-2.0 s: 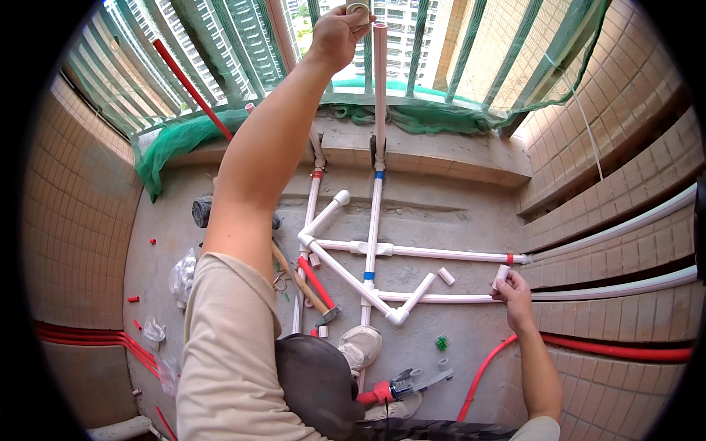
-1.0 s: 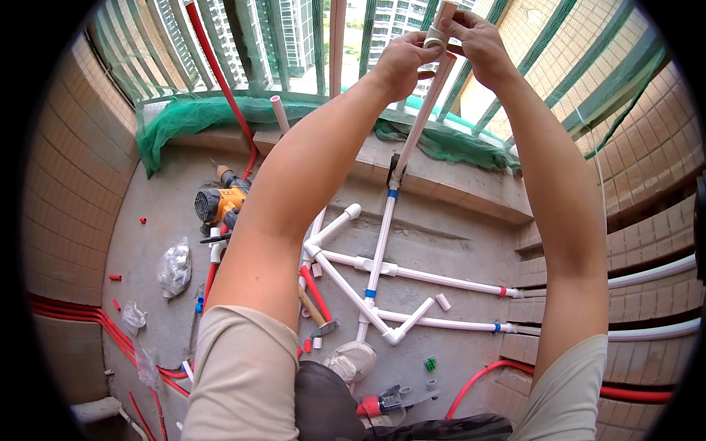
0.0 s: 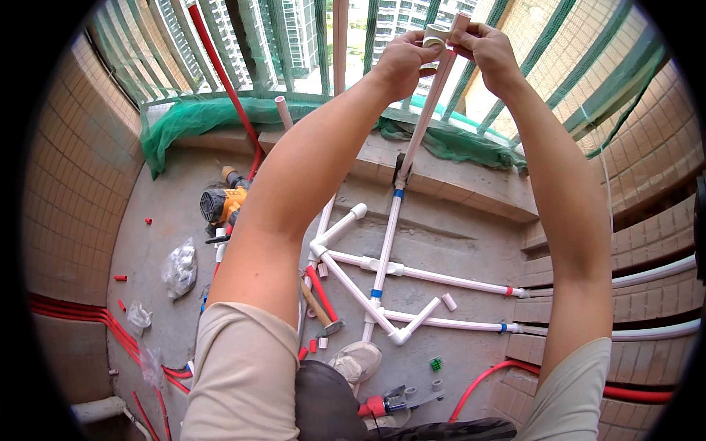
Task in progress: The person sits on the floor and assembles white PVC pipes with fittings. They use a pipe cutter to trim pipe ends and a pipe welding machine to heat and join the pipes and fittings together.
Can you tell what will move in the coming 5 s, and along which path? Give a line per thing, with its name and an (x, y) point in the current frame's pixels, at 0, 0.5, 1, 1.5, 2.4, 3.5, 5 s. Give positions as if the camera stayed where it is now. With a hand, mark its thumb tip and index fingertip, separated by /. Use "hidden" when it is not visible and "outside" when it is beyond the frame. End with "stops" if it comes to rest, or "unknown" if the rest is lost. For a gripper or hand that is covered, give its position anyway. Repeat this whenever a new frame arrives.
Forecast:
white elbow fitting: (436, 39) (415, 101) (413, 319) hidden hidden (517, 387) (473, 399)
short white pipe offcut: (459, 29) (523, 146) (485, 428) (428, 424) (436, 416) outside hidden
left hand: (440, 44)/(441, 38) (428, 105)/(431, 87) (422, 318)/(420, 312) (390, 399)/(396, 386) (443, 423)/(439, 414) (519, 391)/(520, 384) (485, 397)/(481, 398)
right hand: (453, 28)/(452, 28) (538, 153)/(522, 123) (491, 426)/(489, 427) (429, 426)/(430, 422) (443, 418)/(438, 417) outside outside

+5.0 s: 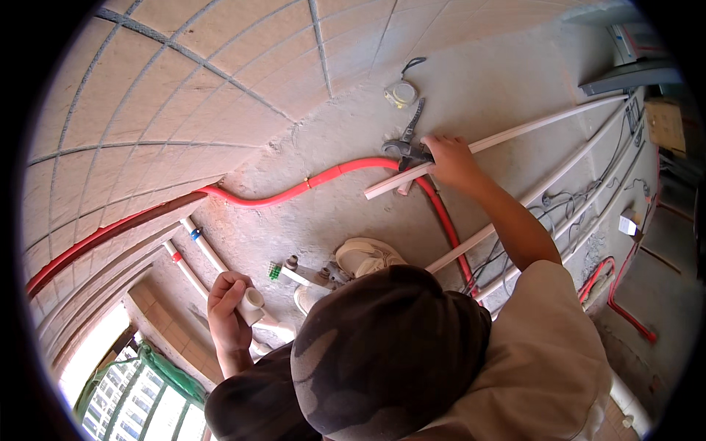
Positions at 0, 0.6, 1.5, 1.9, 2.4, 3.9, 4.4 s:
white elbow fitting: (252, 304) (252, 301) (245, 287) (276, 282) (298, 223) (300, 215) (299, 217)
black pipe cutter: (406, 148) (448, 135) (409, 175) (426, 149) (393, 181) (351, 191) (351, 194)
long white pipe: (507, 135) (507, 135) (507, 135) (507, 135) (446, 132) (443, 131) (449, 133)
left hand: (239, 282)/(244, 281) (244, 268)/(248, 273) (244, 265)/(244, 266) (282, 258)/(283, 246) (303, 193)/(306, 183) stops
right hand: (434, 165)/(429, 146) (451, 164)/(456, 123) (430, 190)/(431, 175) (445, 161)/(444, 147) (384, 201)/(389, 180) (344, 213)/(352, 200) (341, 210)/(351, 202)

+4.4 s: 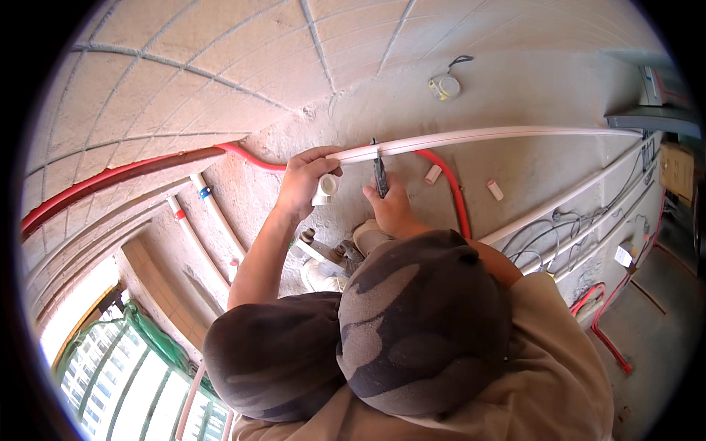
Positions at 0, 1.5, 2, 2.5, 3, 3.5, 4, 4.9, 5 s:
white elbow fitting: (325, 189) (249, 261) (258, 272) (303, 216) (338, 208) (355, 214) (363, 195) (350, 217) (352, 223)
black pipe cutter: (379, 174) (448, 173) stops
long white pipe: (485, 133) (501, 154) stops
white pipe segment with red stripe: hidden (250, 218) (235, 246) (247, 241) (279, 278) (309, 281) (380, 313) (313, 286) (296, 281)
left hand: (334, 160)/(342, 153) (231, 230)/(236, 219) (236, 271)/(227, 255) (238, 258)/(241, 256) (277, 284)/(279, 277) (313, 283)/(311, 279) (371, 310)/(367, 305) (325, 294)/(312, 288) (303, 286)/(293, 283)
right hand: (365, 189)/(375, 183) (336, 203)/(325, 169) (253, 280)/(256, 264) (295, 200)/(300, 209) (343, 219)/(331, 206) (355, 230)/(352, 214) (361, 211)/(362, 196) (356, 228)/(344, 212) (357, 231)/(347, 215)

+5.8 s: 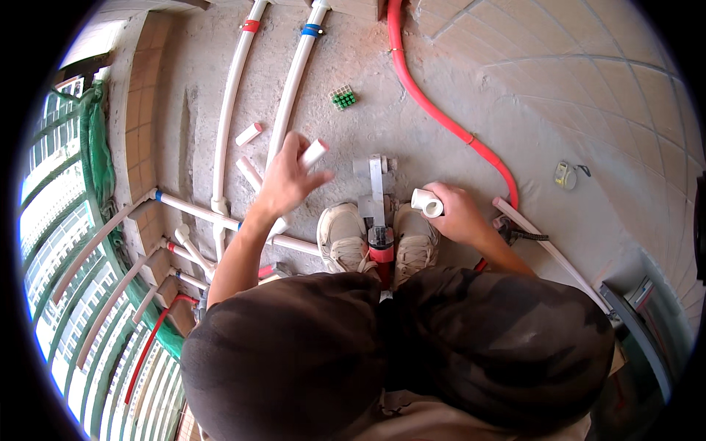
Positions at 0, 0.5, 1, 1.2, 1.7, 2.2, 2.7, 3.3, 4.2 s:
white elbow fitting: (427, 203) (415, 209) (414, 207) (415, 208) (411, 213) (409, 221) (425, 233) (422, 234) (417, 239)
white pipe segment with red stripe: (310, 157) (339, 209) (342, 209) (345, 211) (342, 216) (341, 220) (346, 234) stops
red-handled pipe welding machine: (381, 235) (381, 235) (381, 235) (381, 235) (379, 241) (378, 243) (388, 250) stops
left hand: (325, 171)/(308, 157) (335, 219)/(340, 210) (339, 217)/(341, 209) (339, 221)/(344, 212) (338, 224)/(338, 217) (338, 229)/(339, 220) (342, 239)/(342, 228) (338, 235)/(332, 231) (353, 233)/(334, 226)
right hand: (426, 210)/(427, 194) (416, 211)/(417, 201) (414, 210)/(415, 201) (413, 211)/(414, 204) (410, 217)/(406, 206) (406, 224)/(406, 215) (418, 240)/(414, 221) (406, 249)/(415, 225) (403, 254)/(413, 225)

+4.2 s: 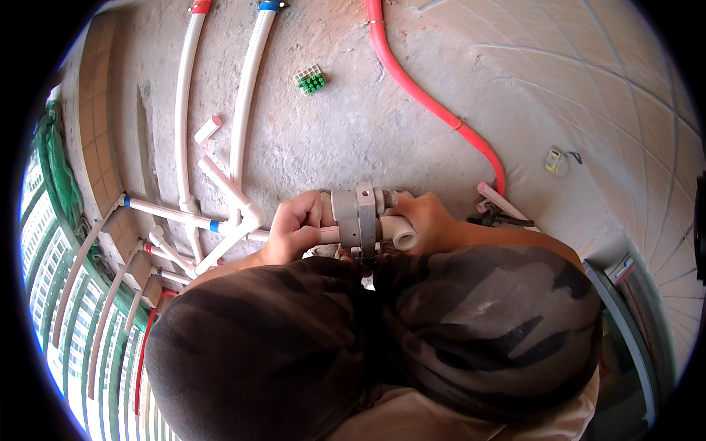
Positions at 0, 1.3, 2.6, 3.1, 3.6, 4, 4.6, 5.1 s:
white elbow fitting: (398, 233) (395, 195) (390, 201) (396, 202) (396, 201) (396, 199) (388, 201) (401, 200)
white pipe segment with red stripe: (325, 235) (326, 205) (322, 206) (326, 207) (327, 206) (326, 205) (327, 201) (300, 225)
red-handled pipe welding machine: (365, 249) (366, 236) stops
left hand: (329, 234)/(309, 228) (320, 200)/(317, 198) (319, 193)/(321, 200) (322, 193)/(325, 200) (323, 195)/(323, 200) (323, 194)/(324, 199) (323, 209)/(312, 203) (289, 227)/(282, 221)
right hand: (384, 249)/(394, 218) (393, 207)/(391, 192) (388, 209)/(386, 194) (394, 210)/(391, 196) (393, 208)/(391, 194) (393, 209)/(391, 193) (383, 217)/(386, 190) (392, 213)/(393, 187)

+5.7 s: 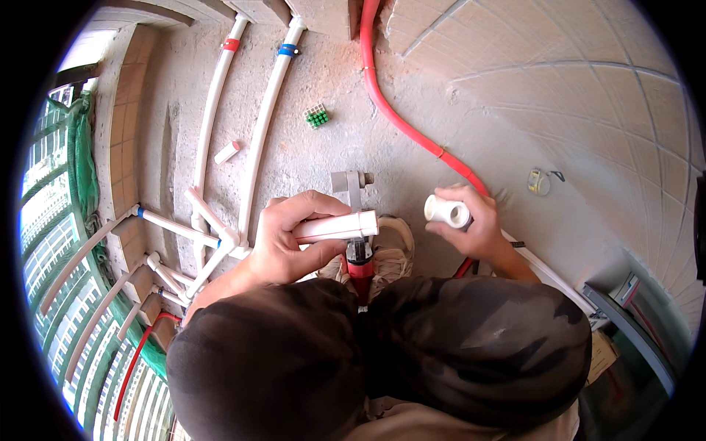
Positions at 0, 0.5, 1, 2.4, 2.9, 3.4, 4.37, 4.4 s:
white elbow fitting: (447, 212) (432, 249) (427, 255) (423, 266) (426, 263) (421, 219) (345, 217) (345, 220)
white pipe segment with red stripe: (336, 227) (356, 245) (354, 248) (364, 261) (370, 259) (357, 221) (313, 180) (316, 186)
left hand: (342, 243)/(346, 219) (348, 252)/(366, 234) (352, 253)/(369, 236) (365, 261)/(385, 252) (366, 262)/(373, 255) (359, 243)/(371, 212) (264, 55)/(315, 80) (274, 60)/(322, 86)
right hand: (431, 225)/(442, 192) (403, 268)/(418, 223) (398, 273)/(411, 229) (394, 269)/(405, 239) (392, 269)/(405, 237) (384, 253)/(396, 204) (333, 252)/(326, 210) (331, 254)/(327, 213)

